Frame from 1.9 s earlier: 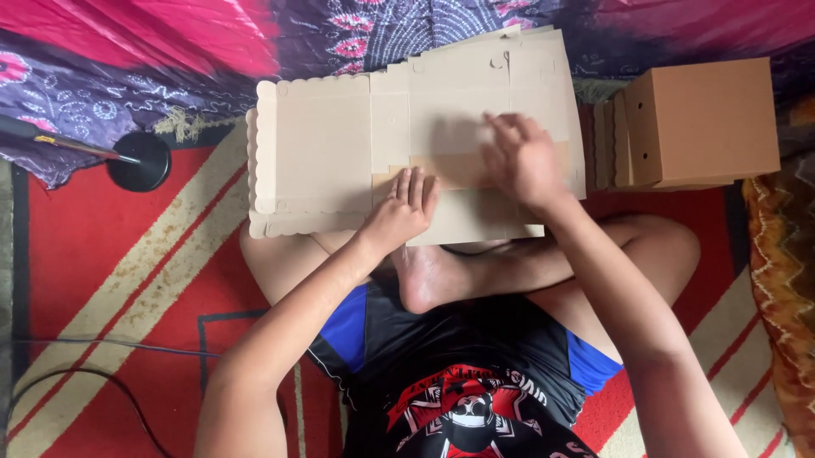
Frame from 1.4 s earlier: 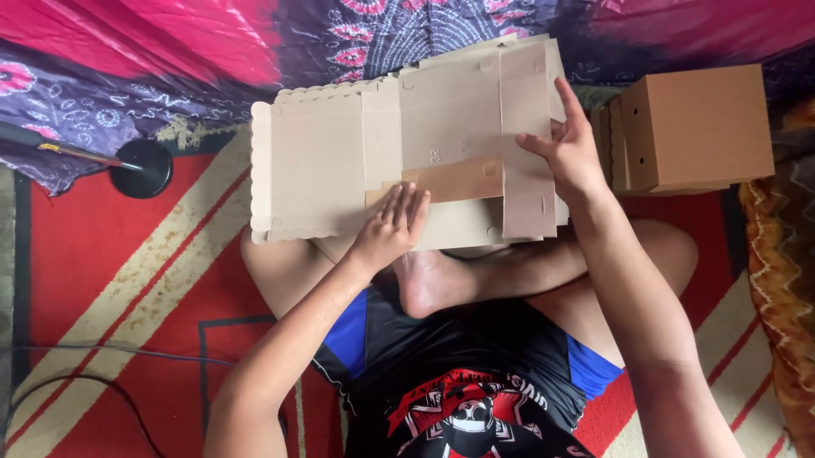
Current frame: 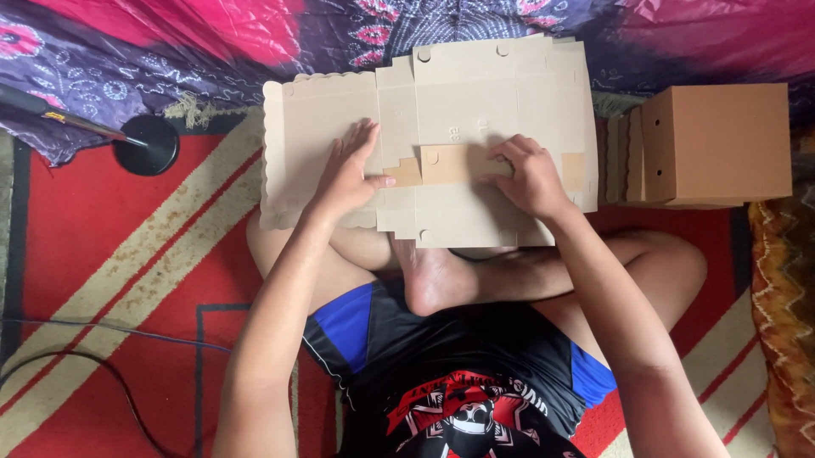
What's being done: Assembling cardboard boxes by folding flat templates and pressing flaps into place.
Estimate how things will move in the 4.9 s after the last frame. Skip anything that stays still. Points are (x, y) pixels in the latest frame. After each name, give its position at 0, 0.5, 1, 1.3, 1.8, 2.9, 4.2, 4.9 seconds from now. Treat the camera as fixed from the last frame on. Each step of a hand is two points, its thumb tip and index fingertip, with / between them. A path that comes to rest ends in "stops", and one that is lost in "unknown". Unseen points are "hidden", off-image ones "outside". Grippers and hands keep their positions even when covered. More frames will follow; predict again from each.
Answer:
flat cardboard box template with scalloped edge: (419, 134) (418, 141) (416, 150) (415, 151) stops
left hand: (396, 176)/(375, 124) (423, 202)/(437, 195) (446, 251)/(443, 225) (491, 225)/(490, 183) (508, 192)/(491, 131) (511, 197)/(484, 121) (509, 201)/(485, 126) (487, 175)/(482, 132)
right hand: (486, 179)/(490, 157) (551, 159)/(576, 133) (507, 183)/(509, 160) (499, 199)/(490, 173) (516, 193)/(515, 178) (508, 115)/(521, 109) (510, 151)/(515, 118) (512, 194)/(511, 157)

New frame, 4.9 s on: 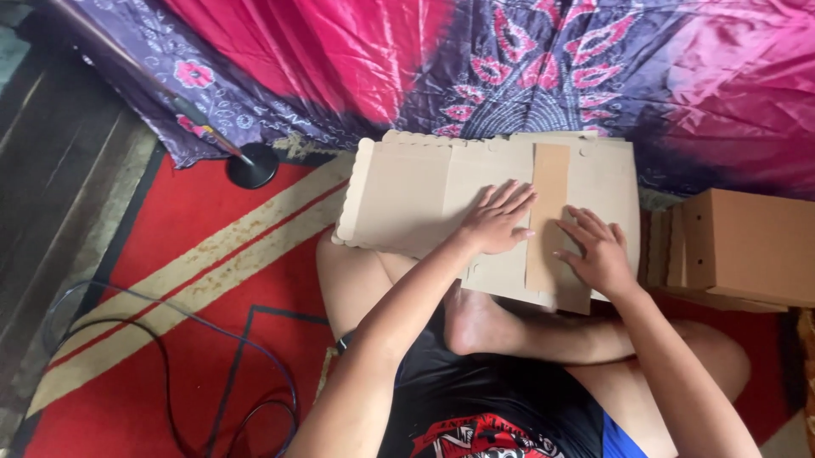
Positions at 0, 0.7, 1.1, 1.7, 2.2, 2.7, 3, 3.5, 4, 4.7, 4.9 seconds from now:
right hand: (555, 254)/(558, 221) (562, 204)/(568, 180) (554, 185)/(559, 164) (549, 261)/(557, 235) (537, 266)/(558, 241) (552, 198)/(558, 176) (553, 174)/(564, 153) (551, 225)/(560, 201) (542, 281)/(557, 258) (536, 300)/(543, 272) (534, 279)/(567, 234)

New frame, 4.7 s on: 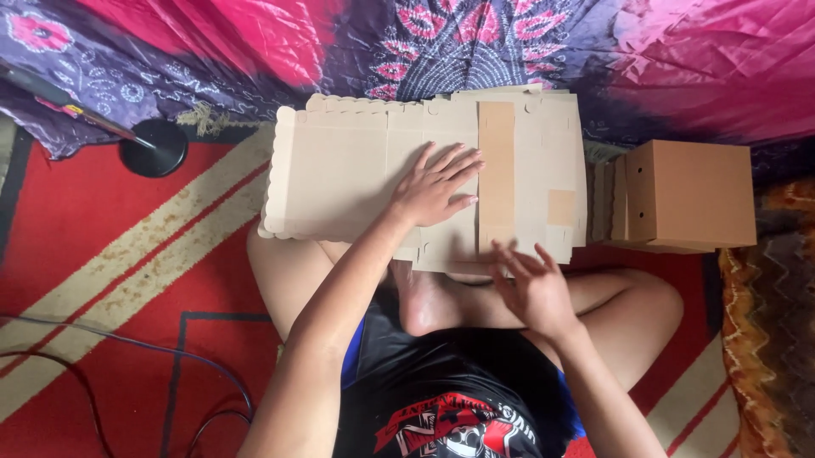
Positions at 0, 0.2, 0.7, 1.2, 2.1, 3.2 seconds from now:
flat cardboard box template with scalloped edge: (418, 181) (421, 183) (418, 188) (428, 186) (419, 185) (406, 192)
left hand: (476, 197)/(484, 163) (476, 198)/(476, 153) (470, 199)/(471, 163) (477, 271)/(485, 227) (406, 261)/(398, 230) (353, 246)/(348, 243)
right hand: (490, 276)/(495, 247) (487, 257)/(517, 207) (531, 245)/(571, 208) (543, 233)/(543, 209) (528, 249)/(555, 206) (516, 252)/(512, 239)

